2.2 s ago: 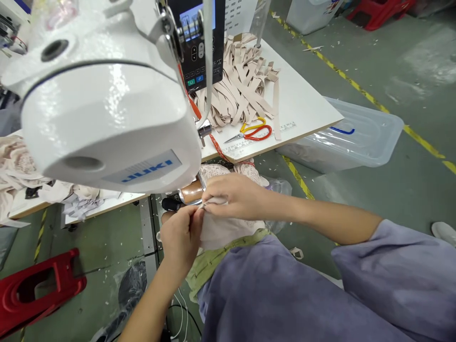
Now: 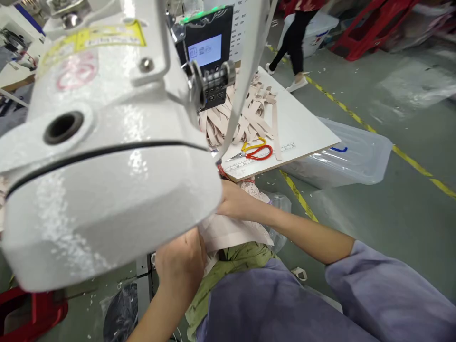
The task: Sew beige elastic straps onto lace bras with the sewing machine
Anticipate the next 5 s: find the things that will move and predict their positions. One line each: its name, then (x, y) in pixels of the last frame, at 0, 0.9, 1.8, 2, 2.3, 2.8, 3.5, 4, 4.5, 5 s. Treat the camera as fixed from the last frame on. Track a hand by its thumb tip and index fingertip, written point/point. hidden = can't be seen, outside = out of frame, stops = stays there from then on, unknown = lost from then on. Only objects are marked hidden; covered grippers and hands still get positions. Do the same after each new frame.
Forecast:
red and yellow scissors: (252, 151) (252, 151) (252, 151) (252, 151) (252, 151) (252, 151) (257, 164) (239, 256) (237, 256) (222, 260)
beige lace bra: (227, 234) (218, 234) (172, 326) (178, 297) (194, 287) (203, 284) (215, 273) (206, 280) stops
left hand: (193, 230)/(193, 216) (185, 234)/(182, 227) (138, 304)/(148, 301) (156, 278)/(157, 277) (182, 258)/(189, 255) (190, 256)/(200, 264) (199, 256)/(205, 260) (194, 255)/(201, 252) (190, 254)/(193, 269) (193, 253)/(199, 259)
right hand: (206, 205)/(191, 197) (209, 208)/(201, 193) (155, 279)/(154, 276) (174, 269)/(178, 262) (198, 271)/(197, 266) (198, 258)/(192, 258) (261, 168)/(253, 158) (245, 273)/(236, 253) (242, 267)/(232, 251) (229, 271)/(218, 252)

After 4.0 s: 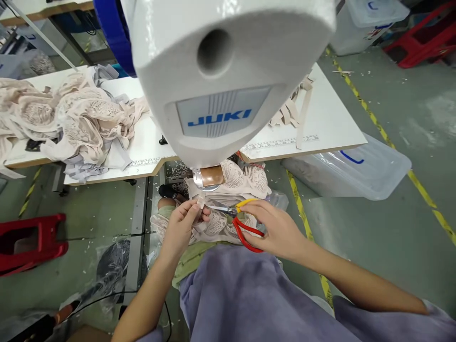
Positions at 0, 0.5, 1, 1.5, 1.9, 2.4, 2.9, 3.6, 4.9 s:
red and yellow scissors: (239, 218) (238, 217) (223, 218) (252, 209) (266, 128) (273, 129) stops
beige lace bra: (208, 226) (204, 228) (205, 228) (208, 224) (215, 224) (230, 222) (233, 192) (229, 186) (233, 186)
left hand: (201, 204)/(206, 205) (198, 202)/(197, 216) (199, 203)/(203, 211) (190, 203)/(193, 199) (194, 201)/(199, 198) (232, 203)/(227, 213) (211, 190)/(214, 180) (208, 182)/(211, 175) (207, 182)/(208, 176)
right hand: (243, 230)/(238, 212) (240, 226)/(234, 211) (227, 228)/(221, 210) (254, 212)/(247, 202) (271, 138)/(270, 131) (239, 203)/(223, 195) (222, 153)/(225, 156) (217, 148)/(220, 150) (222, 146)/(220, 147)

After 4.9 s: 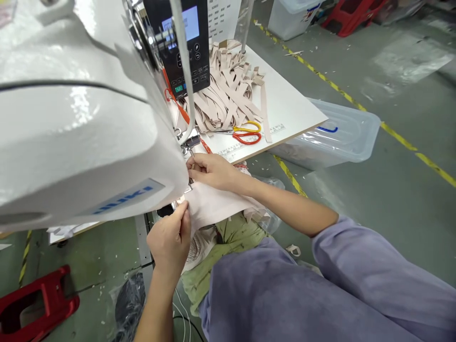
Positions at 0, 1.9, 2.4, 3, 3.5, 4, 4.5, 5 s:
beige lace bra: (210, 209) (216, 252) (234, 249) (262, 257) (250, 252) (223, 253) (224, 255) (208, 240)
beige elastic strap: hidden hidden hidden hidden (249, 95) (236, 201) (217, 218) (199, 186)
left hand: (183, 213)/(185, 204) (203, 246)/(207, 247) (220, 233)/(211, 221) (253, 232)/(249, 227) (239, 228)/(234, 240) (212, 231)/(207, 247) (217, 241)/(213, 247) (188, 225)/(194, 214)
right hand: (188, 173)/(188, 174) (236, 261)/(225, 259) (263, 230)/(260, 222) (276, 248)/(271, 245) (253, 99)/(253, 101) (233, 230)/(229, 233) (211, 237)/(209, 240) (196, 186)/(200, 186)

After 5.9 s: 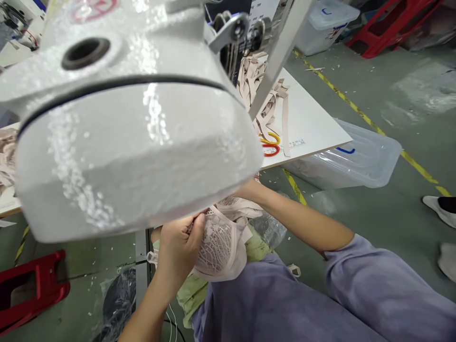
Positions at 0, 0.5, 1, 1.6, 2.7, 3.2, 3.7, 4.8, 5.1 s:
beige lace bra: (217, 247) (218, 244) (219, 244) (222, 236) (233, 232) (231, 229) (232, 227) (222, 234) (226, 234)
beige elastic strap: (232, 204) (239, 210) (241, 209) (241, 209) hidden hidden hidden (210, 199) (209, 199)
left hand: (201, 216)/(208, 210) (202, 212)/(205, 207) (202, 212)/(204, 207) (195, 219)/(199, 212) (221, 225)/(207, 203) (218, 222)/(208, 200) (218, 222)/(210, 200) (198, 220)/(182, 208) (198, 220)/(180, 208)
right hand: (201, 180)/(201, 182) (201, 179)/(205, 182) (201, 180)/(208, 179) (195, 179)/(199, 177) (202, 179)/(202, 179) (203, 176)/(200, 174) (204, 174)/(201, 173) (216, 204)/(217, 195) (216, 202)/(218, 194)

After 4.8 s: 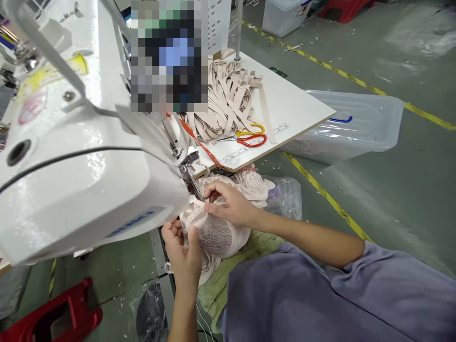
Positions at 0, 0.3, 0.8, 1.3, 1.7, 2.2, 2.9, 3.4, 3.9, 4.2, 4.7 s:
beige lace bra: (216, 235) (219, 234) (230, 241) (232, 269) (227, 261) (207, 262) (218, 261) (215, 262) (196, 267) (188, 267) (178, 277)
beige elastic strap: (199, 204) (199, 204) (205, 211) (175, 242) (124, 273) (150, 275) (211, 255) (214, 250) (211, 245) (201, 242) (193, 258)
left hand: (191, 226)/(178, 218) (191, 226)/(176, 218) (194, 239)/(191, 234) (159, 254)/(162, 266) (68, 286)/(61, 289) (125, 258)/(134, 259) (217, 260)/(222, 260) (215, 251)/(215, 257) unknown
right hand: (204, 208)/(206, 199) (203, 207)/(206, 198) (209, 213)/(209, 209) (233, 256)/(231, 253) (252, 237)/(250, 240) (245, 232)/(248, 228) (217, 253)/(220, 256) (217, 248)/(219, 250) (214, 237)/(215, 237) (213, 254)/(214, 250) (222, 238)/(224, 237)

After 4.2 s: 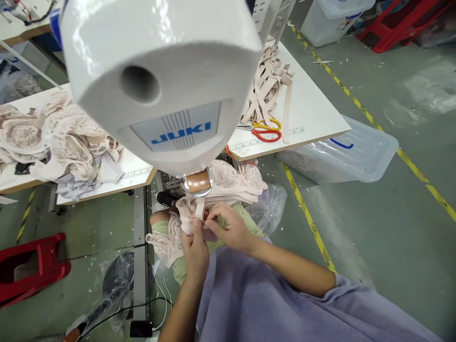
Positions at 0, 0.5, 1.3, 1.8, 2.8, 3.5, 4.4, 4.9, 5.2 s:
beige lace bra: (182, 228) (172, 233) (180, 229) (187, 223) (196, 220) (200, 221) (198, 217) (189, 197) (188, 195)
beige elastic strap: (199, 209) (190, 220) (192, 218) (195, 215) (204, 212) (207, 207) (231, 232) (191, 184) (191, 183)
left hand: (197, 219)/(204, 217) (202, 224)/(205, 228) (207, 220)/(209, 221) (212, 219)/(213, 222) (218, 218)/(220, 217) (221, 212)/(213, 216) (162, 256)/(162, 203) (200, 207)/(202, 186) (200, 203)/(202, 180)
right hand: (210, 221)/(211, 218) (223, 208)/(224, 208) (211, 215)/(210, 217) (217, 218)/(217, 222) (228, 215)/(224, 211) (220, 214)/(216, 213) (216, 203)/(209, 203) unknown

